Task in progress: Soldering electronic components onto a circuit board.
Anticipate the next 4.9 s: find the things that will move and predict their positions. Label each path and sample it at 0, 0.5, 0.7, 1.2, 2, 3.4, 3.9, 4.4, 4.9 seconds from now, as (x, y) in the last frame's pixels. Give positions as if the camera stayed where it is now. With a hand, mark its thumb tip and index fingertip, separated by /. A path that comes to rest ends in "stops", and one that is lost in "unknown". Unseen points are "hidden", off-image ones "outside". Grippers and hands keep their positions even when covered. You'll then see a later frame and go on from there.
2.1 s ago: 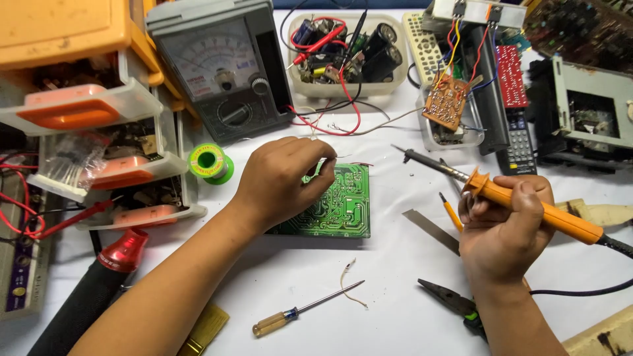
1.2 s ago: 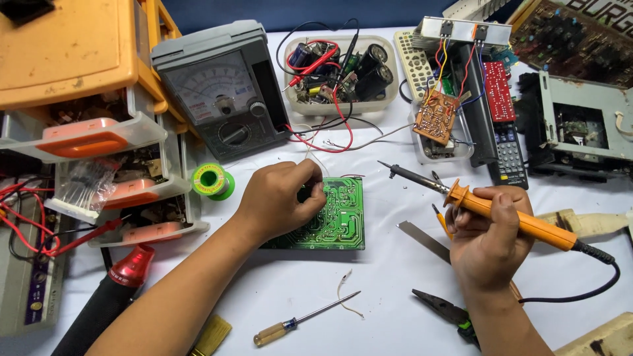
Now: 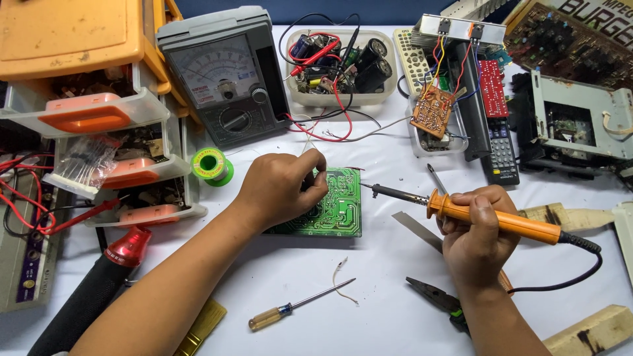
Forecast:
orange soldering iron: (458, 211) (446, 211) (440, 211) (438, 210) (432, 211) stops
thin solder wire: (327, 171) (330, 180) (332, 182) (333, 182) stops
left hand: (317, 174)/(316, 171) (318, 184)/(318, 182) (320, 189)/(317, 186) stops
right hand: (479, 200)/(460, 209) (465, 202)/(452, 211) (459, 201)/(447, 210) (455, 202)/(440, 207) (449, 202)/(439, 211) (442, 202)/(431, 209) (443, 204)/(431, 211) (449, 205)/(436, 210) (448, 203)/(436, 210)

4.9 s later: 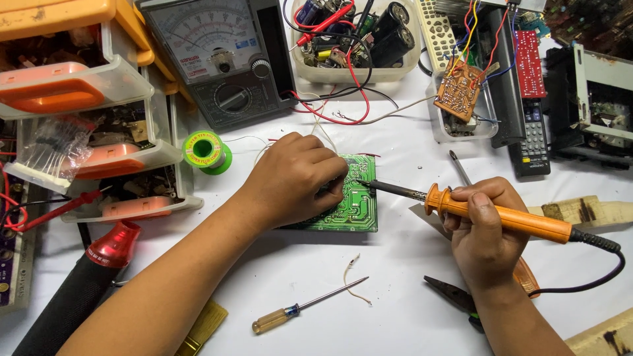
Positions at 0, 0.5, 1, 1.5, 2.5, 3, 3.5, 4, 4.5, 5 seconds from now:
orange soldering iron: (456, 206) (454, 206) (454, 205) (455, 206) (460, 207) (457, 206) (457, 207) (456, 206) (473, 205) (467, 207)
thin solder wire: (349, 175) (350, 175) (348, 169) (345, 158) (351, 175) (351, 175) (352, 175) (351, 162) (347, 162) (354, 175)
left hand: (336, 178)/(329, 179) (336, 178)/(331, 179) (332, 170)/(333, 170) (332, 159)/(331, 159) (339, 177)/(331, 180) (338, 176)/(331, 178) (341, 176)/(332, 180) (340, 161)/(336, 163) (335, 163)/(334, 161) (342, 175)/(335, 178)
right hand: (477, 196)/(462, 204) (475, 195)/(459, 203) (475, 196)/(460, 204) (476, 196)/(461, 204) (483, 199)/(465, 204) (479, 198)/(463, 204) (478, 198)/(463, 204) (478, 198)/(462, 203) (497, 198)/(480, 204) (491, 198)/(473, 204)

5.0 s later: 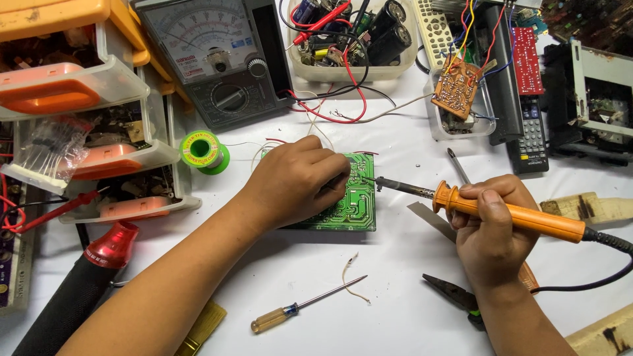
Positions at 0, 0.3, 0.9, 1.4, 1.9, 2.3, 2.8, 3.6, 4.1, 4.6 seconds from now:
thin solder wire: (351, 173) (352, 173) (352, 172) (351, 172) (348, 165) (346, 164) (351, 173) (352, 174) (352, 170) (346, 158)
left hand: (339, 173)/(333, 176) (340, 174)/(331, 176) (339, 173)/(331, 176) (336, 172)/(328, 177) (334, 166)/(335, 167) (331, 170)/(332, 166) (335, 174)/(334, 174) (341, 175)/(336, 174) (340, 170)/(337, 169) (337, 156)/(333, 157)

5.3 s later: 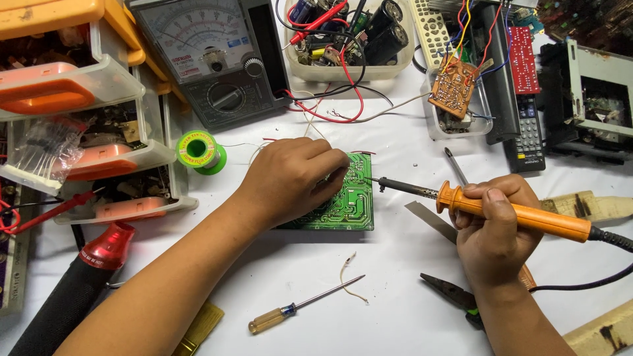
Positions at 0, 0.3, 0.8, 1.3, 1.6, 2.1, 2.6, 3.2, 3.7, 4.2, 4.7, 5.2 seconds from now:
orange soldering iron: (469, 205) (467, 204) (464, 202) (464, 202) (463, 202) (463, 202) (474, 204) (466, 203) (465, 203) (472, 202) (500, 184) (556, 146)
thin solder wire: (350, 167) (353, 168) (354, 170) (355, 171) (350, 167) (350, 166) (352, 168) (354, 172) (353, 170) (353, 164) (323, 109) (312, 125)
left hand: (339, 167)/(336, 168) (341, 174)/(338, 171) (342, 177)/(337, 172) (341, 174)/(337, 173) (340, 171)/(337, 168) (337, 172)/(336, 169) (339, 176)/(336, 171) (341, 175)/(337, 172) (341, 176)/(336, 172) (342, 169)/(339, 166) (315, 112)/(312, 111) (303, 134)/(301, 134)
right hand: (492, 195)/(479, 203) (490, 193)/(476, 201) (488, 192)/(470, 200) (487, 190)/(471, 200) (485, 190)/(469, 200) (486, 189)/(470, 199) (499, 192)/(482, 200) (490, 191)/(473, 199) (488, 191)/(471, 199) (496, 192)/(479, 200) (528, 177)/(508, 181) (594, 139)/(569, 136)

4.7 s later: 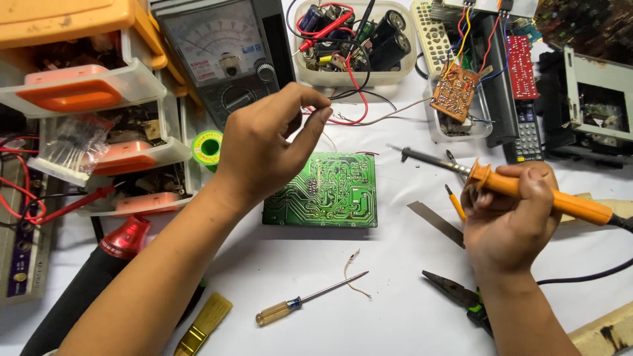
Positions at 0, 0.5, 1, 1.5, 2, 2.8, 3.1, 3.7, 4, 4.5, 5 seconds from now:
orange soldering iron: (500, 183) (552, 145) (470, 178) (462, 179) (451, 182) (499, 184) (496, 184) (475, 184) (467, 184) (457, 182) (448, 182)
green circuit board: (321, 190) (321, 190) (321, 190) (321, 190) (331, 188) (338, 188) (337, 188) (333, 198) stops
thin solder wire: (332, 108) (321, 122) (327, 159) hidden hidden hidden hidden hidden hidden hidden hidden
left hand: (324, 111)/(322, 109) (313, 131)/(311, 131) (322, 164)/(318, 163) (322, 169)/(324, 165) (318, 166)/(319, 162) (319, 162)/(318, 163) (320, 162)/(318, 163) (319, 167)/(318, 164) stops
right hand: (526, 176)/(507, 180) (587, 139)/(563, 136) (498, 166)/(481, 173) (483, 162)/(460, 170) (473, 168)/(457, 177) (524, 176)/(507, 182) (524, 176)/(505, 182) (495, 173)/(481, 182) (488, 172)/(474, 181) (478, 169)/(465, 178) (471, 168)/(457, 177)

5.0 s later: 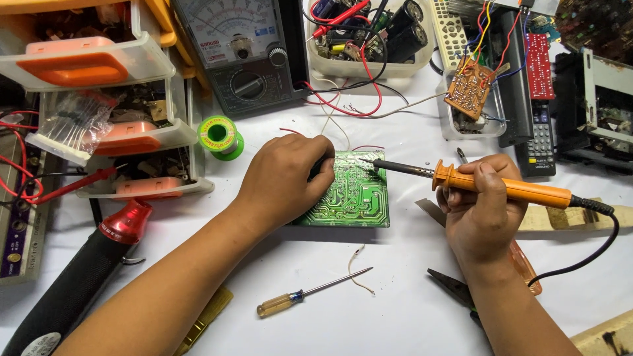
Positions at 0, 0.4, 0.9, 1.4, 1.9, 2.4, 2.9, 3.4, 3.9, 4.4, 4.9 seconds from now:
orange soldering iron: (460, 180) (457, 183) (457, 187) (454, 188) (454, 189) (453, 188) (453, 188) (453, 188) (456, 189) (447, 188) (447, 187)
right hand: (484, 166)/(469, 175) (476, 170)/(464, 179) (476, 174)/(460, 184) (474, 174)/(460, 184) (472, 175)/(460, 184) (472, 175)/(458, 184) (471, 174)/(459, 183) (470, 175)/(458, 184) (472, 177)/(462, 184) (463, 176)/(451, 183) (463, 175)/(452, 183)

